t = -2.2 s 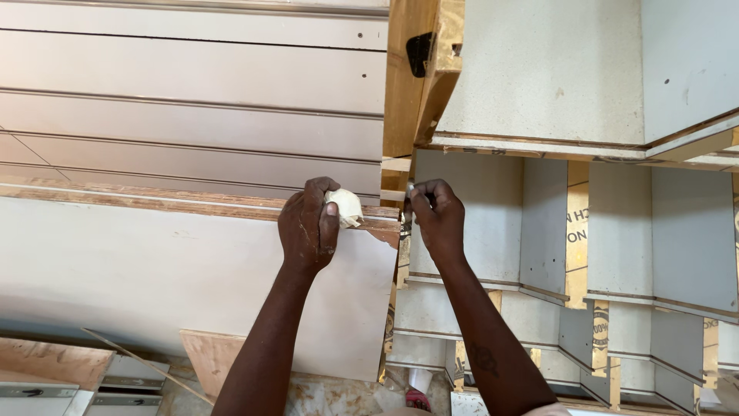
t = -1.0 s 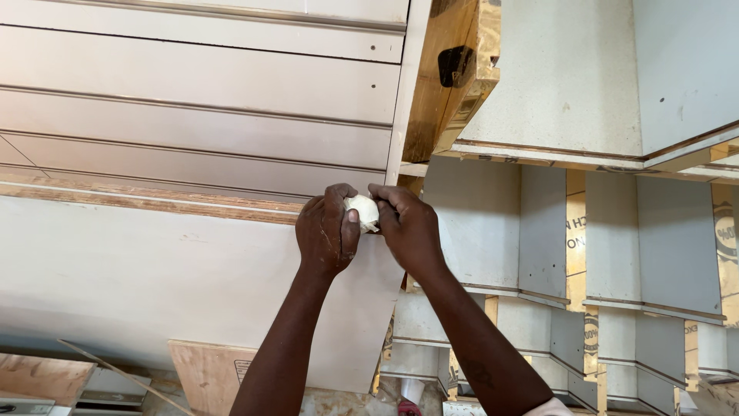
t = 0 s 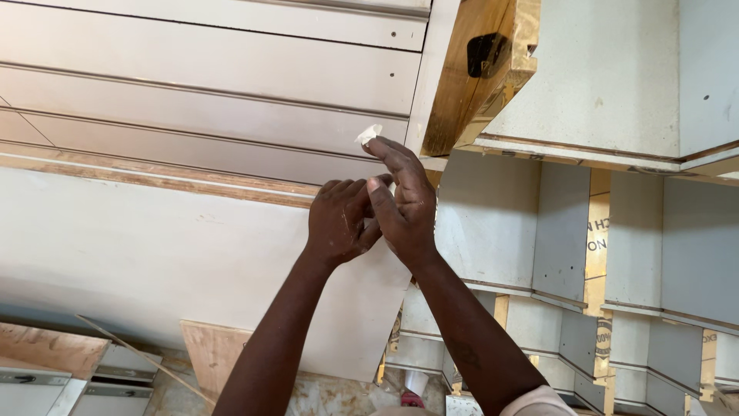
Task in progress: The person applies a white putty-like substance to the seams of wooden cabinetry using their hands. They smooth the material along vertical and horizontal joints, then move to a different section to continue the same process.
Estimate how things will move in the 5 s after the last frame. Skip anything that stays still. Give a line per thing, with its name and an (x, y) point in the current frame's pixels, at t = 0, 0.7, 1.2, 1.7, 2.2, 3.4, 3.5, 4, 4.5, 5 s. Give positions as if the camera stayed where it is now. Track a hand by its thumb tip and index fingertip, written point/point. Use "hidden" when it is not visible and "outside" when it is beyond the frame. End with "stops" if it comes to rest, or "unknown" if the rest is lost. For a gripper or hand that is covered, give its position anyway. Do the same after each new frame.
ball of white masking tape: hidden (400, 190) (388, 218) (353, 257) (378, 255) (381, 264) (381, 264) (386, 269) (394, 277) (396, 291)
strip of masking tape: (368, 134) (467, 178) (429, 231) (388, 245) (407, 232) (401, 276) (400, 275) (399, 261) (405, 252) (409, 255)
left hand: (383, 214)/(385, 181) (399, 200)/(384, 173) (397, 238)/(384, 193) (376, 256)/(358, 241) (393, 270)/(369, 227) (400, 288)/(382, 237) (402, 292)/(384, 238) (391, 294)/(388, 240) (398, 303)/(400, 252) (392, 316)/(391, 270)
right hand: (376, 181)/(376, 146) (508, 210)/(505, 190) (477, 237)/(490, 226) (424, 250)/(433, 240) (434, 245)/(435, 231) (405, 264)/(414, 255) (404, 263)/(413, 254) (403, 251)/(411, 243) (406, 242)/(415, 235) (409, 256)/(406, 237)

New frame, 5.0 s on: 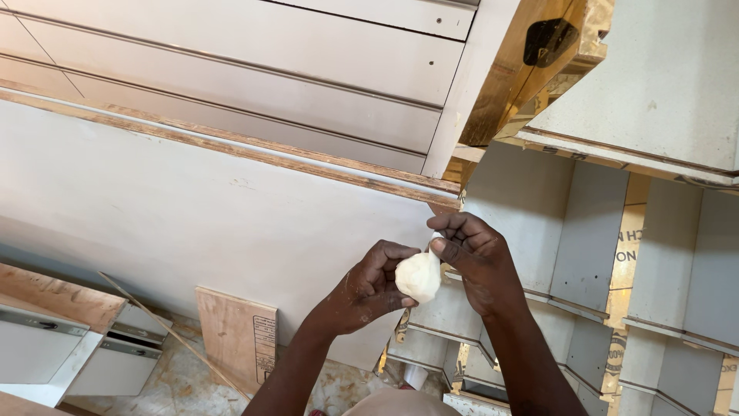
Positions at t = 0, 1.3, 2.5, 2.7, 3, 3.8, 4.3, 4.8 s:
ball of white masking tape: (418, 277) (422, 272) (430, 264) (407, 245) (412, 210) (415, 149) (396, 129) (397, 126)
strip of masking tape: (468, 153) (468, 153) (468, 153) (468, 153) (468, 153) (471, 152) (471, 152) (437, 162)
left hand: (412, 302)/(415, 257) (422, 296)/(415, 261) (428, 246)/(443, 233) (405, 228)/(420, 232) (415, 215)/(418, 187) (428, 156)/(416, 124) (406, 125)/(404, 107) (395, 123)/(404, 100)
right hand: (435, 244)/(433, 225) (440, 270)/(415, 243) (438, 270)/(441, 240) (493, 201)/(485, 188) (483, 153)/(482, 146) (481, 172)/(504, 151) (479, 171)/(479, 174) (441, 187)/(447, 186)

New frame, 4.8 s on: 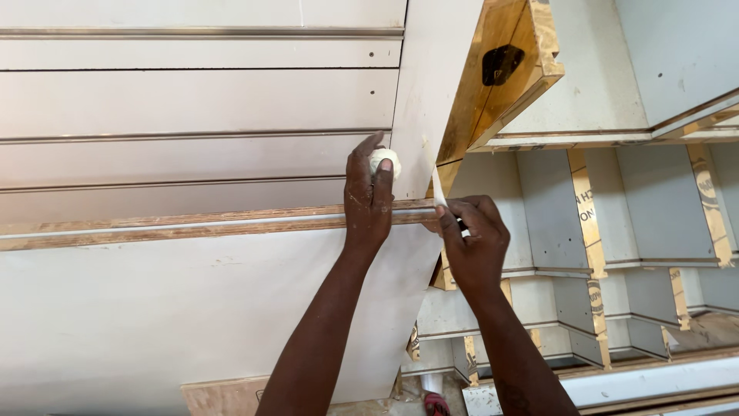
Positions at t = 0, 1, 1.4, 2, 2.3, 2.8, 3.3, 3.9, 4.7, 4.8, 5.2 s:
ball of white masking tape: (385, 164) (387, 164) (392, 200) (373, 236) (353, 268) (378, 322) (443, 332) outside outside outside outside
strip of masking tape: (438, 188) (337, 196) (425, 214) (417, 243) (390, 269) (403, 306) hidden hidden hidden hidden hidden
left hand: (384, 162)/(382, 138) (384, 162)/(383, 135) (404, 239)/(394, 171) (360, 233)/(377, 209) (320, 267)/(349, 238) (333, 323)/(365, 291) (398, 335)/(413, 312) outside outside outside outside
right hand: (440, 208)/(444, 205) (377, 216)/(370, 216) (468, 219)/(453, 218) (474, 226)/(463, 238) (432, 240)/(431, 248) (401, 276)/(398, 280) (452, 310)/(437, 300) outside outside outside outside

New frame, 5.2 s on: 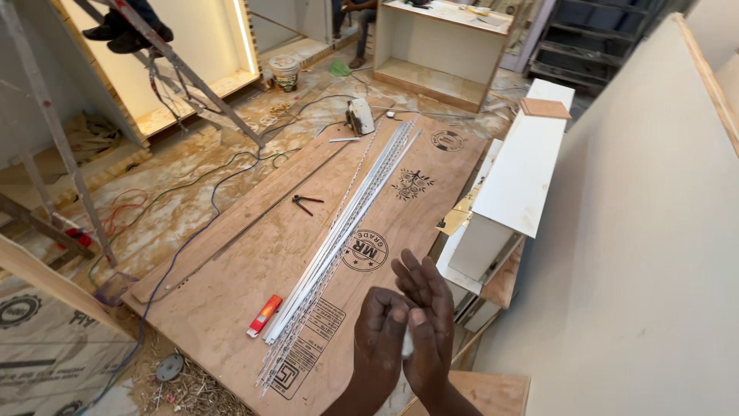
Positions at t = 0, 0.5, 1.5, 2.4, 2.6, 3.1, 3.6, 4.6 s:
ball of white masking tape: (406, 341) (409, 304) (444, 241) (380, 55) (399, 34) (400, 2) outside outside
left hand: (399, 306)/(403, 307) (417, 301)/(403, 271) (440, 224)/(442, 209) (365, 30)/(385, 37) (388, 16)/(402, 30) outside/(398, 5) outside outside
right hand: (415, 312)/(421, 264) (416, 291)/(401, 292) (450, 220)/(447, 202) (389, 39)/(401, 29) (404, 20)/(411, 12) outside outside outside

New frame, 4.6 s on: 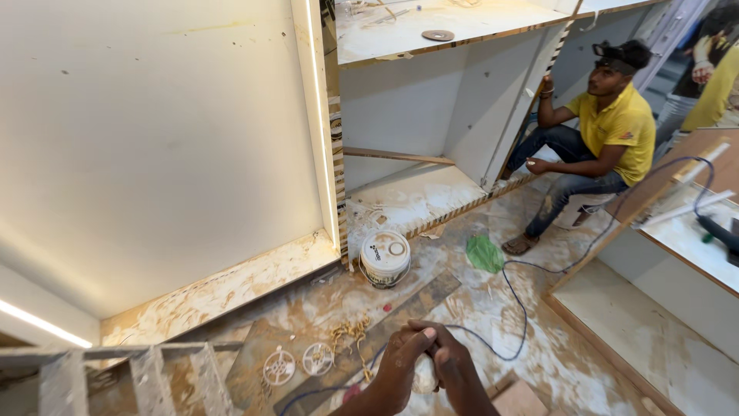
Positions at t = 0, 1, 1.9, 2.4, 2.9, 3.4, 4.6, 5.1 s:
ball of white masking tape: (424, 372) hidden (423, 300) hidden hidden hidden hidden (348, 218)
white lidded paint bucket: (385, 259) (385, 259) (385, 259) (391, 257) (387, 279) (395, 284) (413, 299) (383, 236)
left hand: (427, 335)/(438, 358) (361, 187)/(360, 183) (418, 285)/(418, 288) (392, 264)/(382, 280) (413, 317)/(411, 326) (412, 310)/(400, 324) (411, 321)/(406, 334) (354, 212)/(345, 213)
right hand: (445, 347)/(423, 327) (395, 174)/(393, 170) (436, 234)/(437, 235) (384, 230)/(386, 229) (394, 273)/(383, 263) (411, 279)/(398, 273) (409, 286)/(402, 282) (363, 183)/(360, 173)

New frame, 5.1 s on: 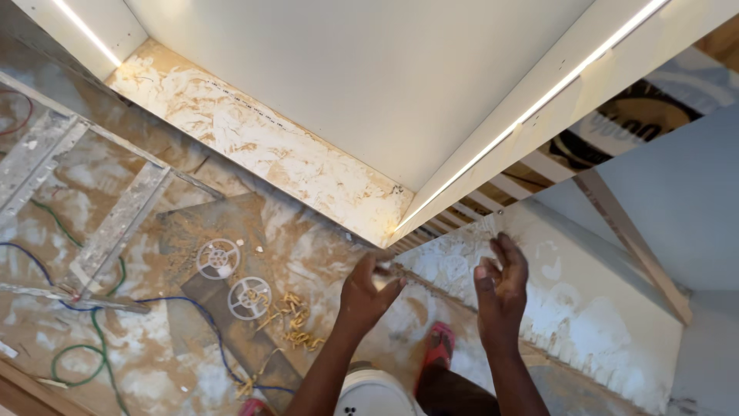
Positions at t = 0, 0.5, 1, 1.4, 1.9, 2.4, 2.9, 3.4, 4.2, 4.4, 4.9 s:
ball of white masking tape: (382, 277) (457, 219) (462, 215) (465, 212) (422, 238) (427, 252) (390, 275) (383, 276) (414, 268) (413, 262) (403, 260)
strip of masking tape: hidden hidden hidden outside outside outside hidden hidden (426, 255) (432, 252) (434, 258)
left hand: (401, 282)/(390, 263) (478, 217)/(483, 175) (465, 220)/(475, 196) (476, 223)/(477, 196) (425, 221)/(424, 200) (432, 255)/(434, 225) (400, 286)/(399, 251) (390, 287)/(390, 251) (358, 283)/(410, 232) (394, 279)/(414, 233) (389, 258)/(402, 242)
right hand: (477, 272)/(503, 243) (499, 208)/(561, 164) (543, 212)/(567, 177) outside outside outside unknown

